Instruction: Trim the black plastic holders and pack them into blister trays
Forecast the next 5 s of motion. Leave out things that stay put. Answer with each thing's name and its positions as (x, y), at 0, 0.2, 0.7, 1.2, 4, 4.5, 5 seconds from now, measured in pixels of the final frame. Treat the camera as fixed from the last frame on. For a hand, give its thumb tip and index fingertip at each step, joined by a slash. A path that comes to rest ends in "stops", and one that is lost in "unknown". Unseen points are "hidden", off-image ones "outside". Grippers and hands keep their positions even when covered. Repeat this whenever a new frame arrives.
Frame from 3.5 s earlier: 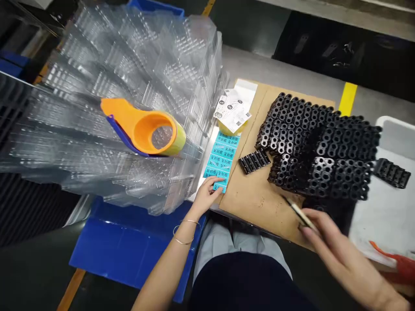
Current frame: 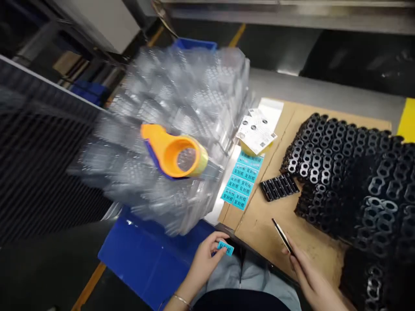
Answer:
small turquoise sticker: (225, 248) (222, 276) outside hidden hidden hidden hidden
left hand: (229, 250)/(230, 240) (225, 276)/(222, 262) outside/(230, 296) (206, 294)/(200, 271) unknown
right hand: (291, 259)/(282, 237) (286, 251)/(282, 228) (233, 310)/outside (242, 287)/(242, 292) (236, 305)/outside (279, 203)/(281, 196) (259, 113)/(261, 115)

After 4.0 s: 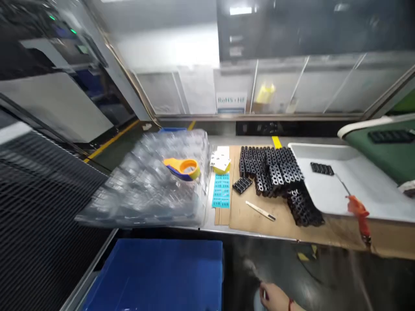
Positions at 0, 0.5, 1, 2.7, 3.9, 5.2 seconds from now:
orange tape dispenser with yellow tape: (184, 168) (184, 168) (184, 168) (181, 176) (191, 180) (217, 162)
white printed QR label: (220, 161) (220, 161) (220, 161) (212, 161) (216, 159) (235, 142)
right hand: (252, 292)/(258, 298) (236, 175)/(237, 174) (218, 151)/(219, 153) (204, 152)/(204, 153) (218, 155)/(218, 155) (237, 148)/(239, 152)

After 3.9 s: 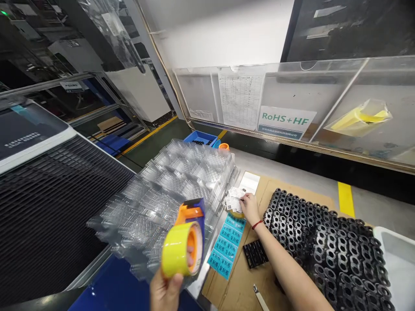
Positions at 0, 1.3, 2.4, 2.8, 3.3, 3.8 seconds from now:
orange tape dispenser with yellow tape: (185, 240) (239, 196) (239, 196) (239, 196) (239, 196) hidden
white printed QR label: (235, 200) (266, 214) outside outside outside outside
left hand: (178, 271)/(177, 262) outside/(209, 306) outside outside outside outside
right hand: (238, 197)/(240, 194) (261, 235)/(263, 239) unknown

